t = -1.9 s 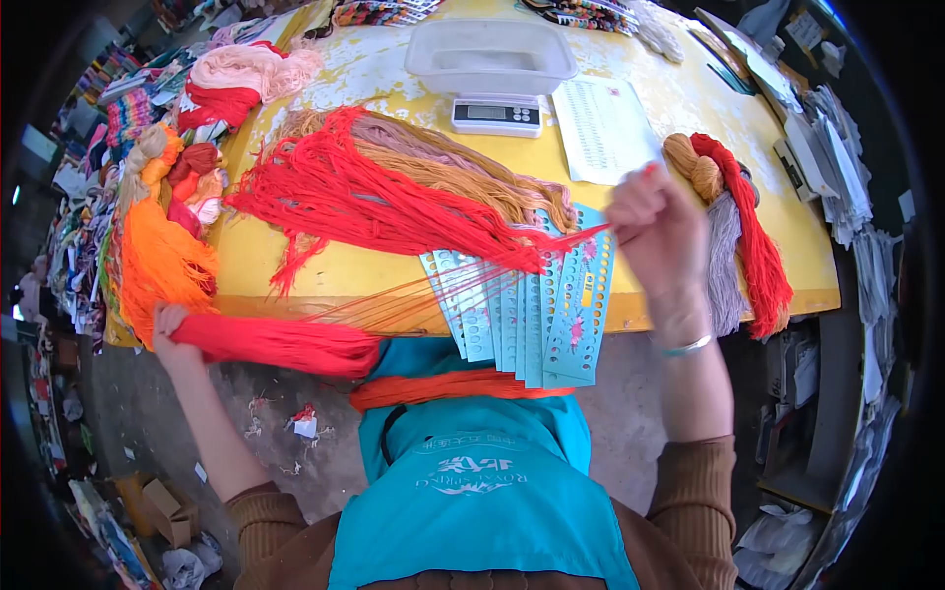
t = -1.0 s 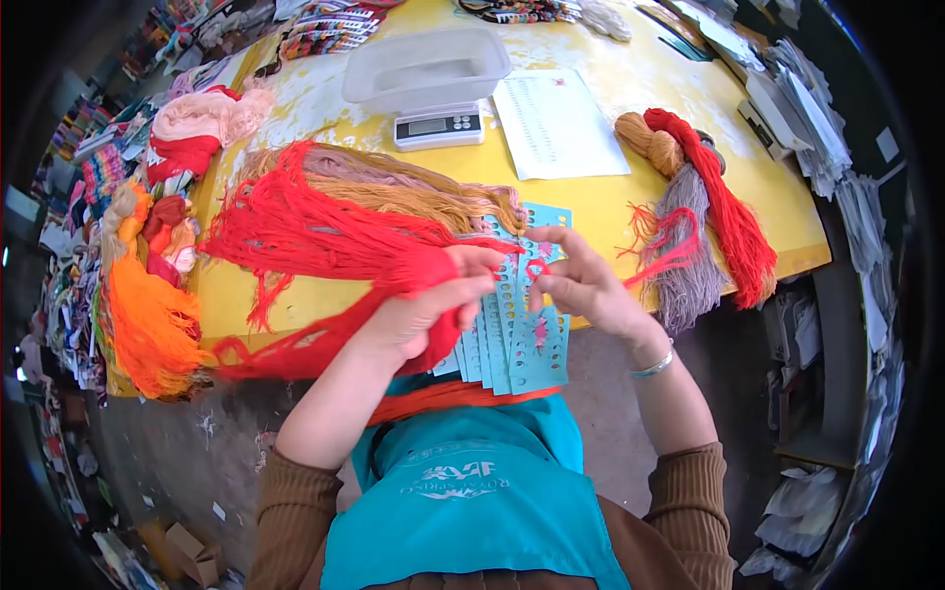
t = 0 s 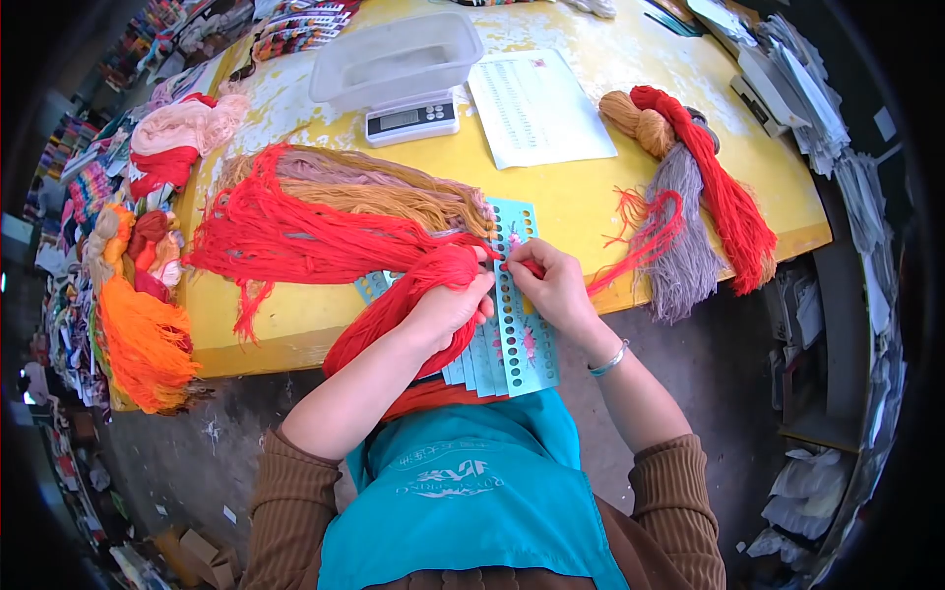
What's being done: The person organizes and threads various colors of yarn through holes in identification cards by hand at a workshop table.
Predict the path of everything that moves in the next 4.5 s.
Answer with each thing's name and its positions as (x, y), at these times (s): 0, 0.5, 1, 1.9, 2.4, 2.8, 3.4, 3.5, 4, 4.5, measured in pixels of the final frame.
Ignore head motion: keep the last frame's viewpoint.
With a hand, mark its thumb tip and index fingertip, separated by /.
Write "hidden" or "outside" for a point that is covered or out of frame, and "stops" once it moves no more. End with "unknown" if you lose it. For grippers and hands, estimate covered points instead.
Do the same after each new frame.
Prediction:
red yarn skein: (413, 292) (409, 291) (395, 297) (304, 303) (223, 299) (158, 334) (200, 437) (191, 440) (159, 370) (206, 421)
thin bunch of red strands: (628, 263) (624, 264) (619, 262) (384, 264) (356, 261) hidden hidden hidden hidden hidden
fanned stack of blue punched cards: (505, 327) (503, 334) (493, 341) (470, 323) (459, 324) (461, 310) stops
left hand: (493, 272)/(492, 259) (484, 279)/(484, 292) (474, 282)/(476, 292) (291, 236)/(275, 262) (171, 208)/(178, 186) (155, 331)/(121, 275) (218, 426)/(223, 414) (238, 463)/(248, 443) (143, 368)/(136, 349) (223, 443)/(233, 419)
right hand: (516, 268)/(518, 263) (504, 277)/(507, 271) (485, 283)/(501, 272) (497, 275)/(503, 259) (487, 285)/(499, 251) (195, 403)/(162, 338) (192, 419)/(176, 419) (188, 403)/(170, 397) (187, 386)/(171, 377) (215, 377)/(199, 370)

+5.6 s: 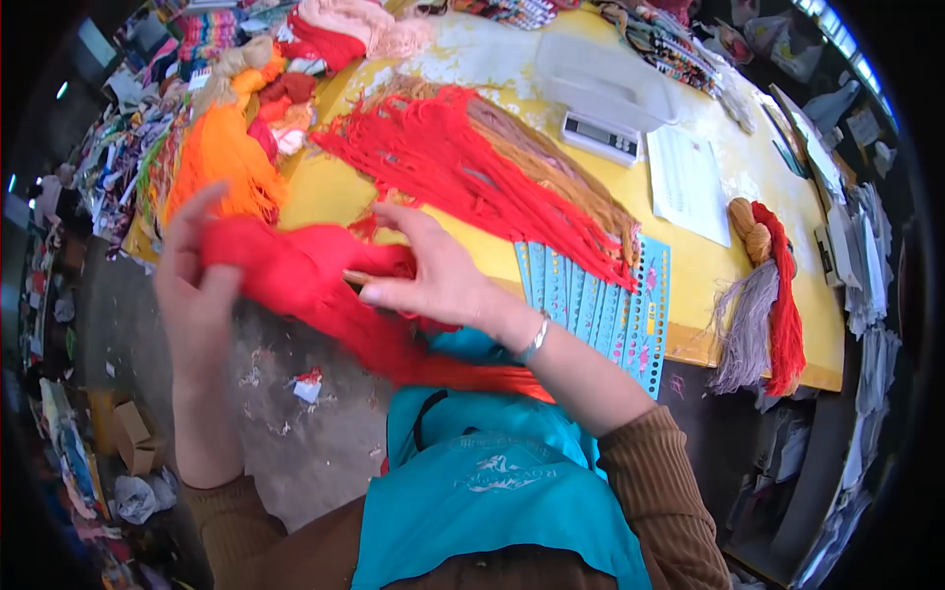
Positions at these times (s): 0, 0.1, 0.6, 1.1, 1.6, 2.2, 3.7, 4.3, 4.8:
red yarn skein: (317, 280) (337, 283) (359, 196) (802, 283) (758, 278) stops
red-orange yarn skein: (480, 376) (480, 376) (480, 376) (480, 376) (512, 382) (525, 373) (308, 363) (448, 311) (467, 333)
left hand: (231, 264)/(225, 188) (289, 283)/(294, 200) (392, 21)/outside (595, 294)/(611, 277) (513, 399)/(520, 352) (509, 383)/(507, 371) (247, 279)/(294, 253) (516, 298)/(530, 279) (551, 331)/(569, 311)
right hand: (367, 293)/(383, 218) (346, 312)/(353, 208) (389, 336)/(411, 171) (874, 252)/(853, 235) (778, 304)/(789, 300) (613, 447)/(616, 432) (662, 228)/(675, 202) (670, 230)/(682, 209) (614, 428)/(625, 373)

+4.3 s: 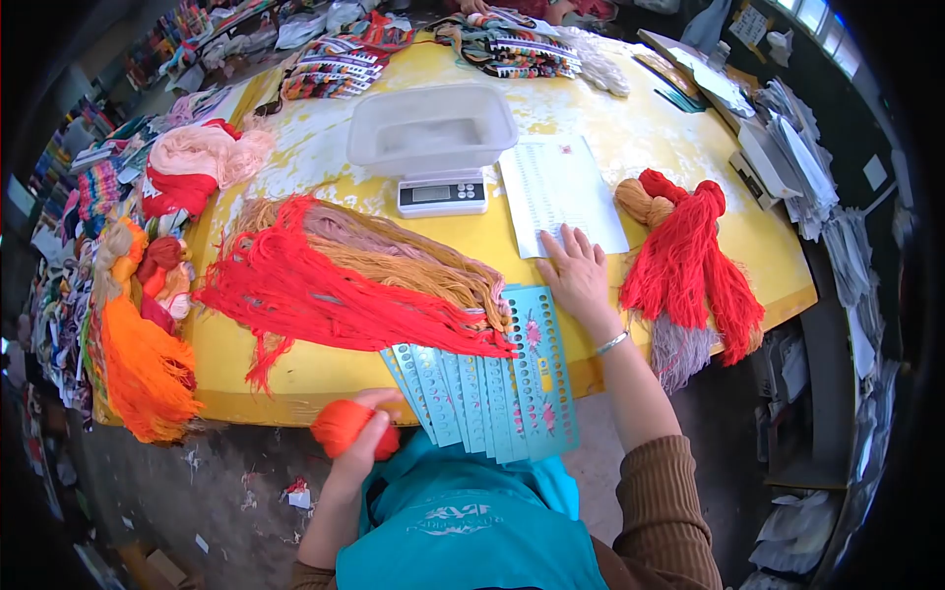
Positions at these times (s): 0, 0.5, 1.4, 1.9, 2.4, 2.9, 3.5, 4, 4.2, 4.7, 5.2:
red-orange yarn skein: (349, 428) (375, 434) (377, 427) (360, 424) (353, 455) (356, 443) (351, 446) (352, 444) (350, 446) (358, 450) (359, 450)
fanned stack of blue punched cards: (490, 386) (485, 387) (488, 370) (485, 361) (479, 379) stops
left hand: (381, 418)/(389, 395) (431, 431)/(439, 409) (434, 427)/(442, 402) (394, 425)/(404, 397) (396, 450)/(403, 409) (368, 418)/(402, 389) (398, 430)/(396, 395) (398, 427)/(397, 393) (391, 425)/(397, 397) (377, 422)/(410, 406) (389, 427)/(407, 406)
right hand: (543, 264)/(552, 233) (536, 491)/(525, 442) (467, 457)/(448, 413) (461, 448)/(448, 402) (413, 458)/(406, 432) (426, 418)/(422, 419) (422, 431)/(417, 430) (429, 425)/(424, 428) (424, 425)/(421, 427) (410, 432)/(407, 428) (413, 430)/(414, 431)

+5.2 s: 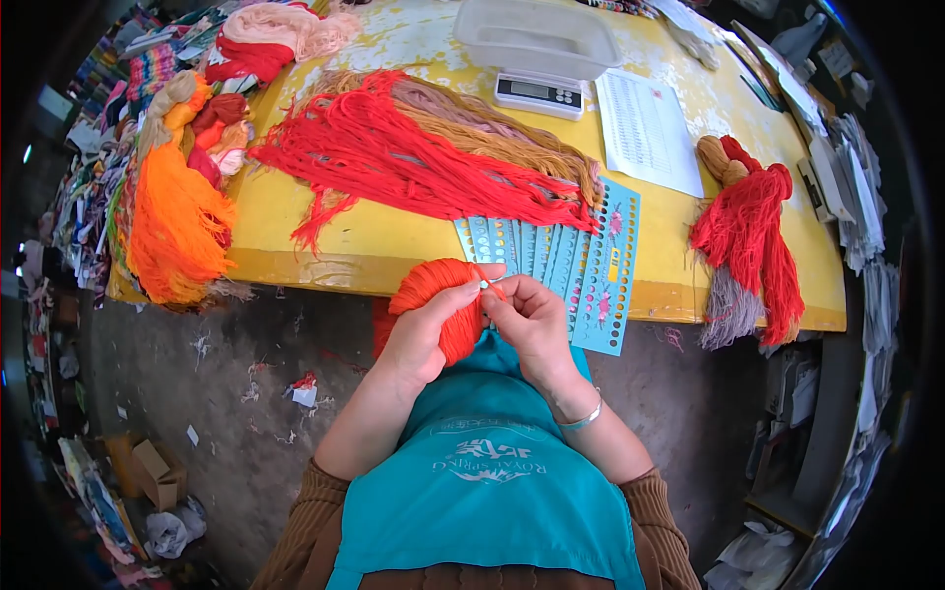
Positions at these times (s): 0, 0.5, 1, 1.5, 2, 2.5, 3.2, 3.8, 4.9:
red-orange yarn skein: (436, 295) (436, 292) (435, 288) (415, 295) (260, 336) (237, 343) (383, 262) (399, 253) (377, 247)
thin bunch of orange strands: hidden hidden hidden (490, 303) (617, 213) (674, 216) (594, 229) (607, 234) (602, 234)
fanned stack of blue punched cards: (561, 263) (561, 263) (561, 263) (561, 263) (561, 263) (561, 263) (561, 263) (534, 282) (530, 282)
left hand: (467, 283)/(489, 267) (468, 285)/(489, 267) (478, 294)/(485, 264) (445, 308)/(448, 310) (140, 336)/(141, 343) (185, 313)/(195, 256) (436, 234)/(444, 235) (464, 231)/(461, 226) (423, 226)/(429, 229)
right hand: (489, 295)/(489, 297) (488, 300)/(488, 301) (497, 302)/(504, 303) (507, 317)/(504, 319) (761, 141)/(761, 154) (711, 142)/(704, 119) (464, 235)/(459, 225) (472, 213)/(474, 212) (461, 226)/(470, 218)

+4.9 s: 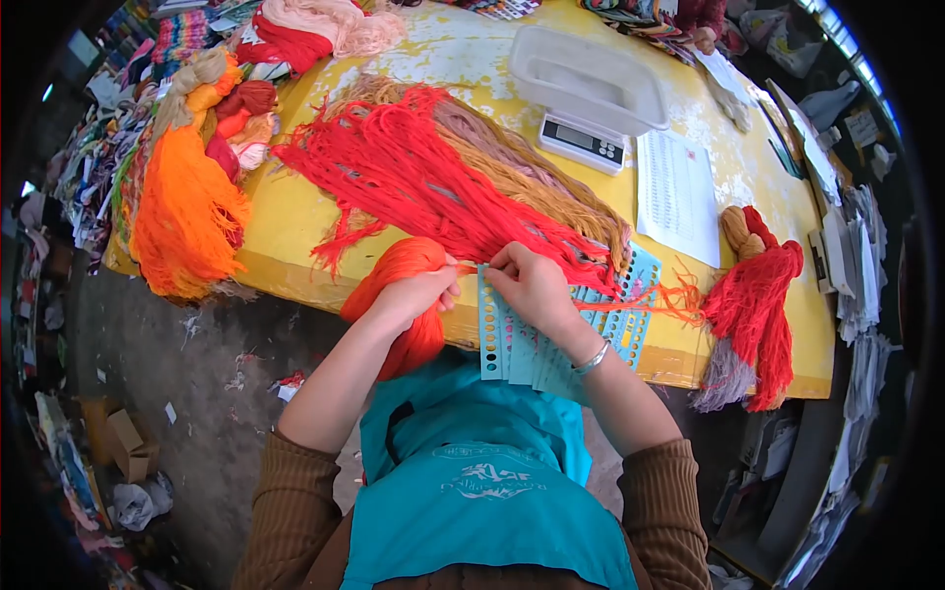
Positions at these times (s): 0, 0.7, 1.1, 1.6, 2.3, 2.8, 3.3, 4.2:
red-orange yarn skein: (402, 280) (432, 276) (308, 251) (408, 296) (434, 318) stops
thin bunch of orange strands: (628, 307) (629, 301) (387, 208) (375, 212) hidden hidden hidden hidden
fanned stack of blue punched cards: (552, 342) (552, 338) (552, 337) (596, 356) stops
left hand: (452, 267)/(456, 270) (486, 277)/(480, 293) (297, 148)/(290, 161) (403, 220)/(458, 210) (468, 298)/(513, 290) (477, 310)/(493, 286) (478, 309)/(498, 287) (483, 317)/(498, 288)
right hand: (492, 275)/(501, 267) (488, 266)/(495, 260) (503, 280)/(502, 260) (488, 272)/(486, 262) (507, 316)/(504, 320) (522, 314)/(518, 316) (505, 322)/(505, 322) (507, 322)/(503, 323)

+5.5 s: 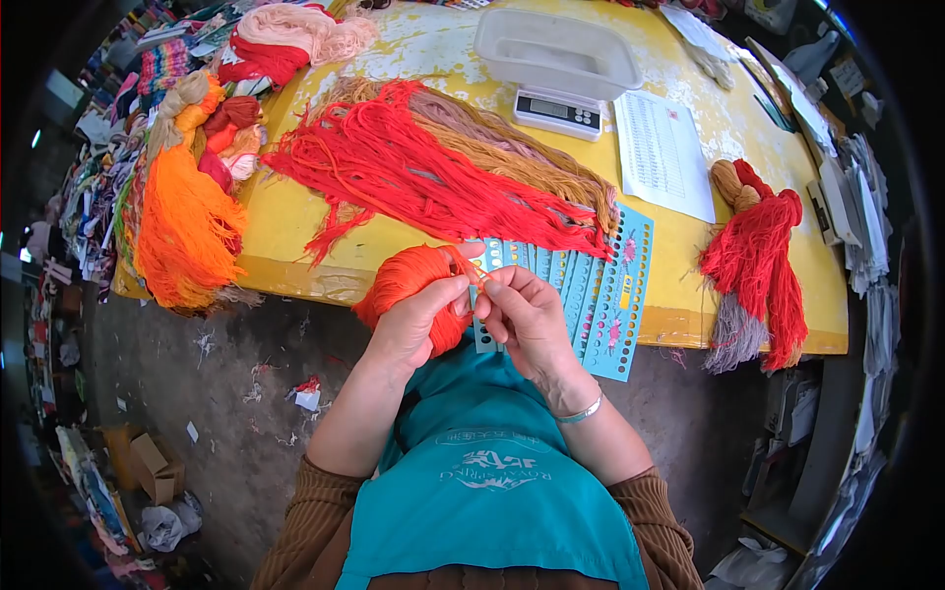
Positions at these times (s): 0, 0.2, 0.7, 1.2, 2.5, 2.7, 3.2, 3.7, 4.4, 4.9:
red-orange yarn skein: (413, 285) (413, 284) (410, 286) (404, 284) (361, 297) (417, 278) (412, 272) (421, 270) (419, 260) (435, 256)
thin bunch of orange strands: (470, 268) (470, 268) (466, 267) (477, 278) (636, 251) (628, 255) stops
fanned stack of blue punched cards: (573, 295) (573, 295) (573, 295) (573, 295) (573, 295) (573, 295) (541, 295) stops
left hand: (462, 278)/(475, 249) (460, 277)/(476, 250) (444, 254)/(476, 241) (449, 278)/(467, 262) (403, 288)/(432, 257) (480, 265)/(485, 264) (467, 237)/(479, 246) (485, 247)/(489, 240) (476, 242)/(481, 251) (491, 249)/(482, 268)
right hand: (494, 280)/(487, 286) (492, 281)/(487, 286) (466, 302)/(466, 297) (482, 287)/(483, 288) (516, 269)/(500, 222) (495, 280)/(479, 231) (507, 237)/(507, 236) (507, 239)/(508, 234) (491, 247)/(502, 236) (488, 231)/(497, 229)

